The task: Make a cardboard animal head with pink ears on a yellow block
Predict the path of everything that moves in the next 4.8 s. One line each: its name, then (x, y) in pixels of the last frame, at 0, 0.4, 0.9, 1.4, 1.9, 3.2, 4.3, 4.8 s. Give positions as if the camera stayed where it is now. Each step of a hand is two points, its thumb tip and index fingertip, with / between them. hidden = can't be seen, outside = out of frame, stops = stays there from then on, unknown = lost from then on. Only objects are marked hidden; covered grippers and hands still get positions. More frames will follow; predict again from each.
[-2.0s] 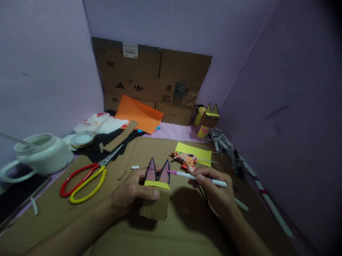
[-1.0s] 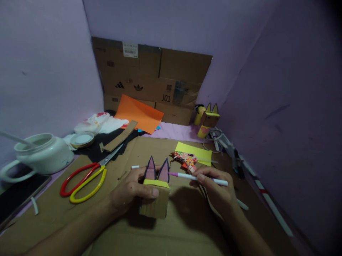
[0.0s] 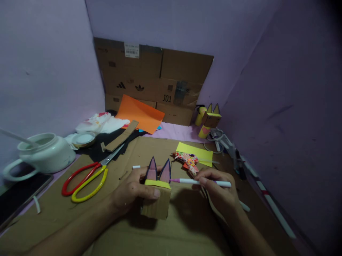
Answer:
white marker with pink tip: (201, 182) (198, 182) (198, 180) (196, 187) (199, 181) (197, 185) (201, 181) (203, 179)
left hand: (159, 197)/(167, 176) (159, 198)/(167, 176) (159, 198)/(167, 177) (160, 201)/(168, 179) stops
right hand: (197, 178)/(194, 182) (194, 179)/(191, 184) (195, 178)/(191, 182) (191, 182)/(189, 187) (194, 179)/(191, 184) (193, 180)/(190, 187) (198, 177)/(195, 182) (200, 176)/(197, 178)

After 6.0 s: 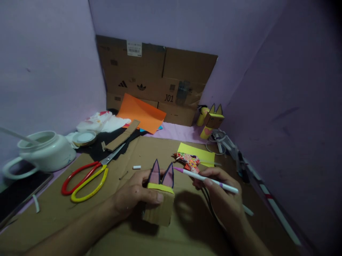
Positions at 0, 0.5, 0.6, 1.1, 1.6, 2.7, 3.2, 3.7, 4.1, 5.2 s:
cardboard animal head with pink ears: (160, 194) (159, 193) (159, 193) (158, 194) (159, 193) (160, 194) (158, 194) (159, 195) (159, 195) (161, 202)
white marker with pink tip: (206, 180) (202, 181) (201, 183) (201, 186) (201, 189) (200, 186) (201, 185) (203, 185) (201, 191) (190, 192)
left hand: (162, 202)/(171, 179) (160, 200)/(170, 177) (160, 201)/(169, 177) (160, 201)/(169, 178) (160, 202)/(170, 179) (161, 203)/(170, 181) (161, 204)/(170, 180) (160, 203)/(169, 180) (161, 203)/(170, 185) (164, 211)/(169, 195)
right hand: (203, 178)/(201, 175) (198, 181)/(195, 179) (198, 184)/(194, 183) (198, 185)/(194, 186) (199, 187)/(194, 188) (198, 185)/(193, 185) (197, 187)/(193, 188) (199, 187)/(195, 188) (197, 188)/(194, 189) (189, 192)/(183, 192)

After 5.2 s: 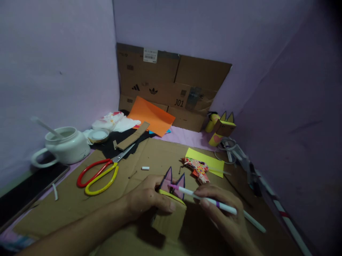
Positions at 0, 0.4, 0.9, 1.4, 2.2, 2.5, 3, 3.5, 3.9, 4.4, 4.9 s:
white marker with pink tip: (201, 198) (197, 196) (202, 195) (199, 196) (198, 197) (198, 198) (195, 198) (196, 203) (197, 198) (196, 202) (198, 199)
right hand: (199, 198)/(194, 197) (197, 199)/(192, 197) (199, 196)/(194, 193) (198, 196)/(193, 194) (196, 198)/(191, 196) (195, 201)/(191, 200) (193, 203)/(187, 202) (194, 206)/(188, 205) (193, 205)/(187, 203) (194, 206)/(188, 205) (195, 204)/(188, 200)

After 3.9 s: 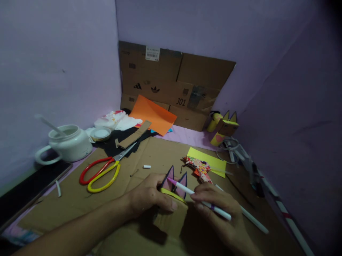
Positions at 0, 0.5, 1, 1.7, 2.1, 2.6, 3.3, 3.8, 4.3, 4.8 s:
white marker with pink tip: (199, 198) (198, 201) (200, 199) (205, 196) (205, 195) (206, 193) (206, 195) (204, 202) (203, 195) (204, 199)
left hand: (177, 211)/(175, 196) (176, 211)/(179, 194) (177, 210)/(180, 195) (177, 211)/(182, 196) (177, 210)/(182, 195) (177, 211)/(183, 194) (177, 212)/(182, 195) (178, 214)/(182, 195) (179, 218)/(183, 198) (180, 221)/(185, 199)
right hand: (195, 204)/(189, 202) (196, 206)/(190, 204) (197, 203)/(190, 200) (203, 198)/(197, 195) (203, 197)/(197, 194) (206, 196)/(199, 192) (207, 199)/(199, 198) (203, 202)/(196, 200) (206, 200)/(197, 197) (202, 198)/(195, 196)

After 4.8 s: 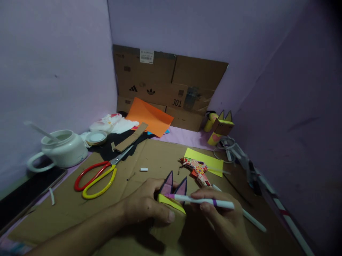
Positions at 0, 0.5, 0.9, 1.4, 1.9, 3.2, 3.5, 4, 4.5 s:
cardboard animal head with pink ears: (170, 209) (170, 208) (169, 208) (170, 209) (168, 201) (167, 180) stops
white marker with pink tip: (199, 201) (201, 202) (201, 203) (197, 199) (227, 181) (228, 179) (230, 176) (192, 162) (185, 164)
left hand: (175, 225)/(181, 202) (175, 222)/(180, 199) (175, 221)/(182, 199) (174, 222)/(184, 198) (172, 210)/(179, 190) (166, 198)/(168, 160) (154, 188)/(158, 154) (164, 172)/(164, 169) (167, 168)/(162, 172)
right hand: (198, 200)/(191, 198) (194, 198)/(192, 203) (195, 201)/(192, 204) (193, 198)/(190, 198) (224, 178)/(220, 179) (229, 178)/(222, 174) (220, 172)/(218, 164) (180, 168)/(183, 157) (174, 166)/(175, 160)

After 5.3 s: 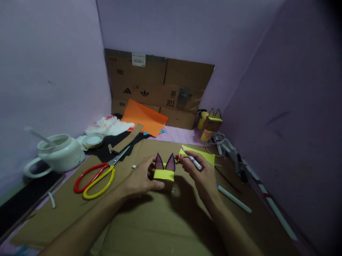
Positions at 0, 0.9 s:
right hand: (184, 158)/(183, 153) (181, 190)/(177, 159)

